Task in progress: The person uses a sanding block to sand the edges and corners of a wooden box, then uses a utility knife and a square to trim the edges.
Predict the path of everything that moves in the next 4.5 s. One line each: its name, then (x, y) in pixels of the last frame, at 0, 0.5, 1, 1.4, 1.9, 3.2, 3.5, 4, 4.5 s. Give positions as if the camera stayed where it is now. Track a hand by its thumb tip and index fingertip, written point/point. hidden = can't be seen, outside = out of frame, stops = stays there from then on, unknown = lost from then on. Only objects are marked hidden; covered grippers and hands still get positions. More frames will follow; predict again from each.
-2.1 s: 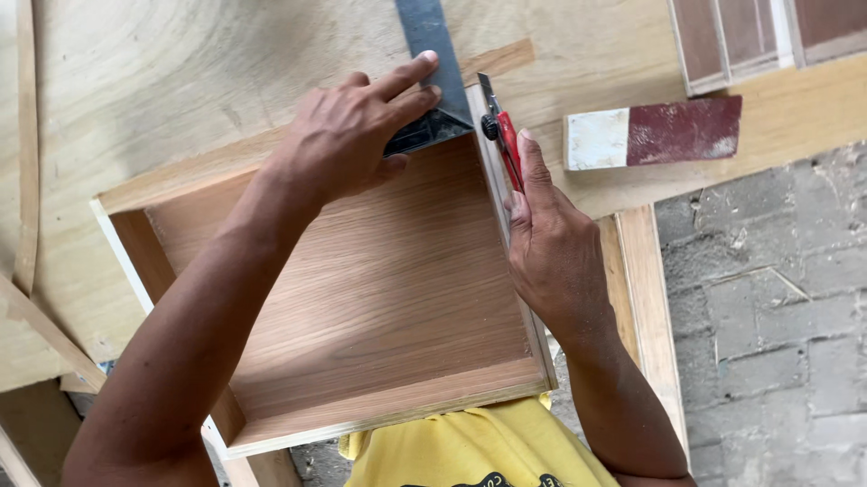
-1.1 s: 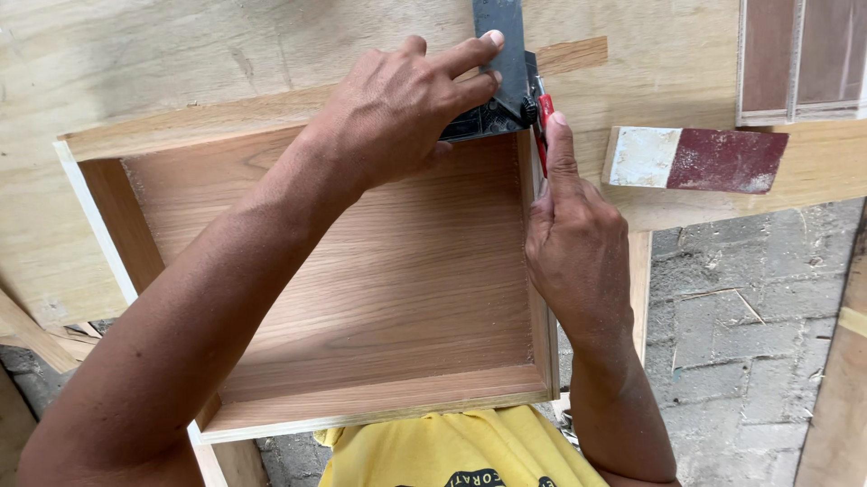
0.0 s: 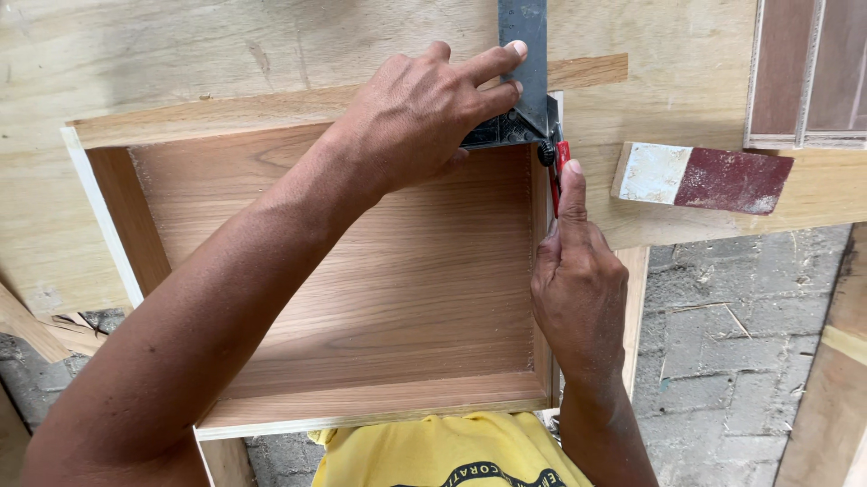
red utility knife: (558, 160) (558, 122) (558, 155) (556, 156) (570, 127) (560, 188) (703, 76) (660, 24) (616, 13)
metal try square with black handle: (524, 78) (524, 76) (525, 86) (522, 81) (521, 78) (518, 73) (506, 61) (499, 74) (497, 79)
small veneer offcut: (591, 70) (591, 70) (591, 70) (591, 70) (591, 70) (591, 70) (591, 70) (563, 77) (549, 83)
left hand: (452, 154)/(510, 91) (450, 154)/(507, 93) (449, 152)/(507, 93) (450, 152)/(503, 94) (452, 155)/(509, 88) (453, 156)/(505, 91) (454, 164)/(495, 106) (457, 162)/(486, 104) (459, 164)/(485, 105)
right hand: (563, 232)/(579, 168) (565, 192)/(581, 127) (560, 221)/(576, 157) (560, 227)/(576, 162) (574, 190)/(599, 119) (571, 234)/(594, 169) (622, 93)/(639, 99) (573, 55)/(610, 61) (572, 59)/(596, 62)

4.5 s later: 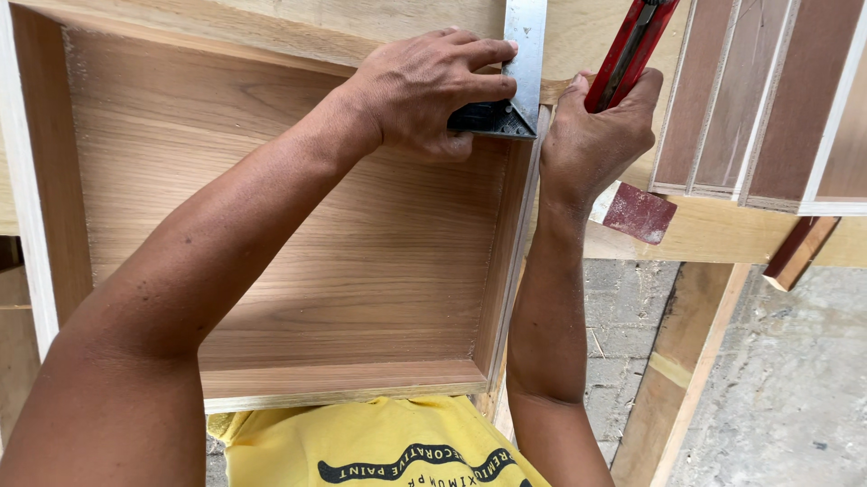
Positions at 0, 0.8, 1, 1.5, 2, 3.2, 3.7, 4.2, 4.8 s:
red utility knife: (633, 47) (645, 42) (648, 48) (649, 58) (647, 47) (681, 105) (676, 108) (628, 69) (666, 164)
metal try square with black handle: (522, 74) (523, 74) (521, 72) (521, 73) (520, 68) (532, 70) (522, 39) (418, 22) (392, 122)
small veneer offcut: (558, 92) (561, 90) (563, 90) (565, 97) (565, 94) (651, 98) (614, 101) (576, 105) (620, 168)
left hand: (467, 143)/(504, 95) (462, 151)/(507, 94) (462, 149)/(504, 97) (460, 150)/(504, 98) (463, 148)/(500, 98) (480, 144)/(519, 91) (455, 125)/(495, 65) (346, 90)/(395, 37) (346, 212)/(366, 155)
right hand: (587, 75)/(610, 80) (586, 67)/(624, 62) (585, 74)/(621, 65) (574, 80)/(606, 79) (574, 80)/(609, 71) (628, 98)/(657, 95) (628, 125)/(646, 139) (570, 78)/(590, 89) (600, 169)/(611, 182)

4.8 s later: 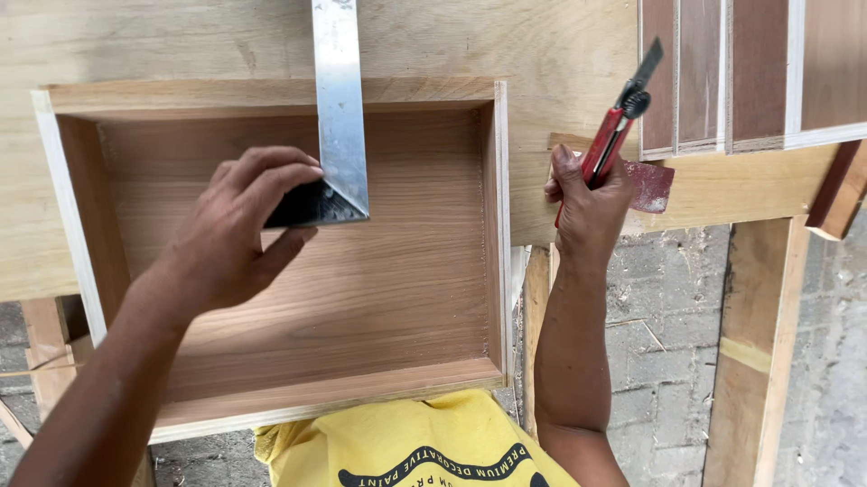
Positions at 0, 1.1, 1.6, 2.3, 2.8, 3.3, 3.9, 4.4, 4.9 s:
shallow wooden box: (291, 246) (323, 219) (335, 211) (220, 154) (202, 174) (195, 187) (177, 205) (179, 210) (165, 192)
red utility knife: (614, 129) (618, 113) (669, 168) (519, 148) (505, 146) stops
metal try square with black handle: (341, 142) (592, 137) (662, 185) (514, 187) (482, 176) stops
maroon and white sanding block: (634, 184) (634, 184) (634, 184) (634, 184) (614, 186) (644, 186) (544, 312) (467, 274) (436, 261)
left hand: (315, 226)/(318, 173) (263, 387)/(129, 447) (170, 328)/(20, 341) (381, 307)/(359, 238) (319, 311)/(316, 253) (406, 263)/(396, 191) (358, 248)/(322, 178) (318, 300)/(290, 246) (283, 279)/(287, 250)
right hand: (553, 147)/(568, 158) (580, 159)/(602, 155) (634, 200)/(657, 198) (504, 179)/(529, 165) (579, 208)/(593, 155) (611, 218)/(649, 172) (530, 296)/(553, 262) (438, 263)/(433, 198) (393, 244)/(394, 184)

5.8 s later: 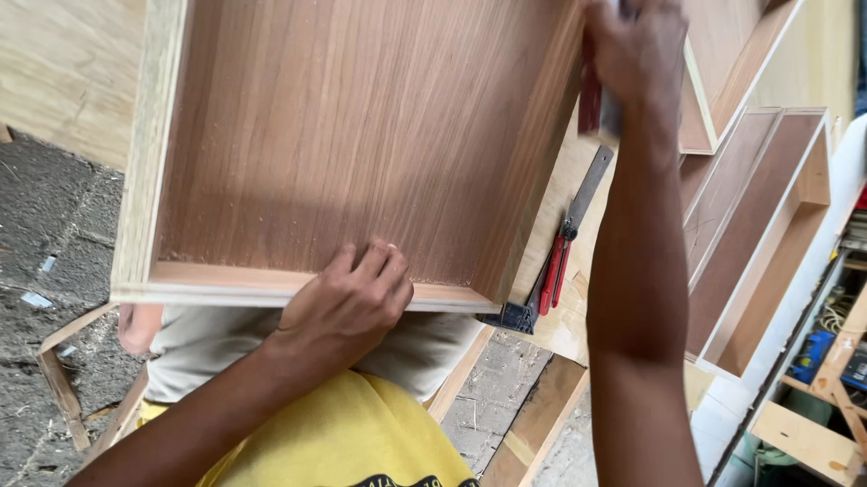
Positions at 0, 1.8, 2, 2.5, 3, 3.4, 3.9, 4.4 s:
shallow wooden box: (359, 108) (392, 155) (392, 155) (377, 201) (363, 192) (361, 200) (353, 206) (356, 209)
maroon and white sanding block: (600, 74) (504, 478) (498, 442) (607, 363) (593, 341) stops
right hand: (590, 25)/(622, 61) (517, 444)/(542, 422) (503, 417)/(529, 393) (590, 344)/(645, 341) (520, 325)/(523, 312) (497, 301)/(516, 283) (527, 299)/(521, 283) (526, 333)/(522, 320)

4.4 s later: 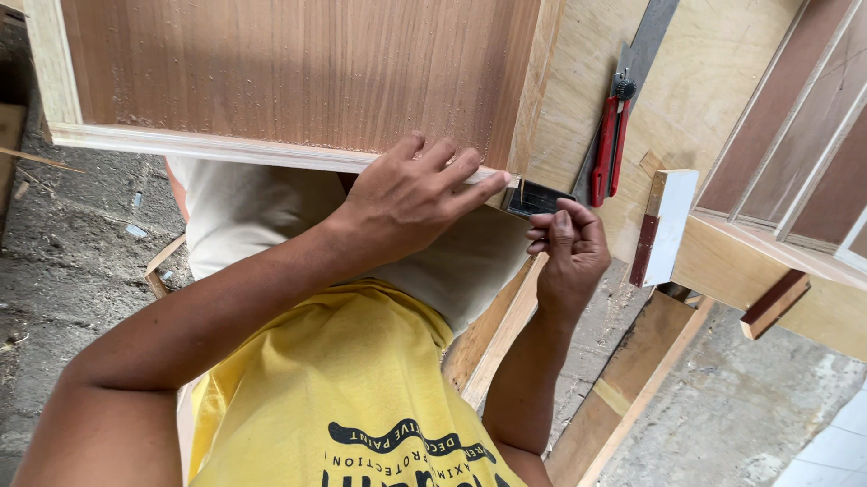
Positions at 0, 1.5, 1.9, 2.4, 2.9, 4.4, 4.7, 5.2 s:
shallow wooden box: (298, 30) outside outside outside (355, 12) outside outside outside
left hand: (460, 203)/(494, 173) (127, 99)/(62, 40) (130, 52)/outside outside (143, 32)/(73, 0) outside (193, 97)/(167, 85) outside
right hand: (565, 213)/(562, 202) (517, 54)/(558, 27) (512, 65)/(553, 41) (421, 110)/(497, 91) (512, 166)/(569, 145) (539, 149)/(541, 163) (602, 43)/(604, 50) outside

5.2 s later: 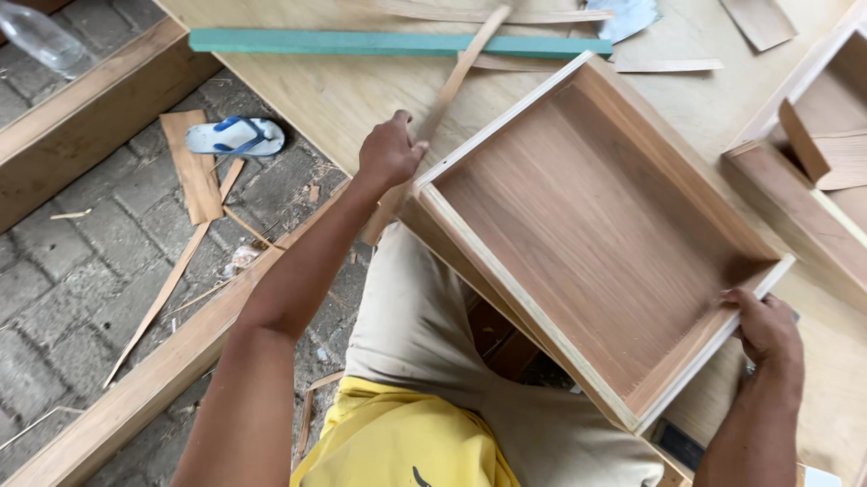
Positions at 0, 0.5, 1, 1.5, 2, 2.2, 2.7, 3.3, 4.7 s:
shallow wooden box: (603, 237) (601, 242) (654, 288) stops
long veneer strip: (436, 115) (489, 85) (524, 312) (592, 376) (564, 386) (578, 385) (597, 373) (589, 319) (587, 323)
left hand: (423, 142)/(410, 121) (399, 137)/(398, 139) (441, 262)/(469, 265) (546, 382)/(573, 376) (539, 392)/(571, 387) (549, 389)/(579, 385) (548, 368)/(576, 361) (555, 351)/(572, 351) (559, 351)/(575, 351)
right hand: (724, 293)/(728, 304) (773, 278)/(787, 291) (606, 400)/(603, 394) (584, 460)/(592, 443) (563, 441)/(572, 438) (572, 434)/(576, 432) (601, 450)/(603, 451) (615, 442)/(617, 459) (616, 439)/(624, 469)

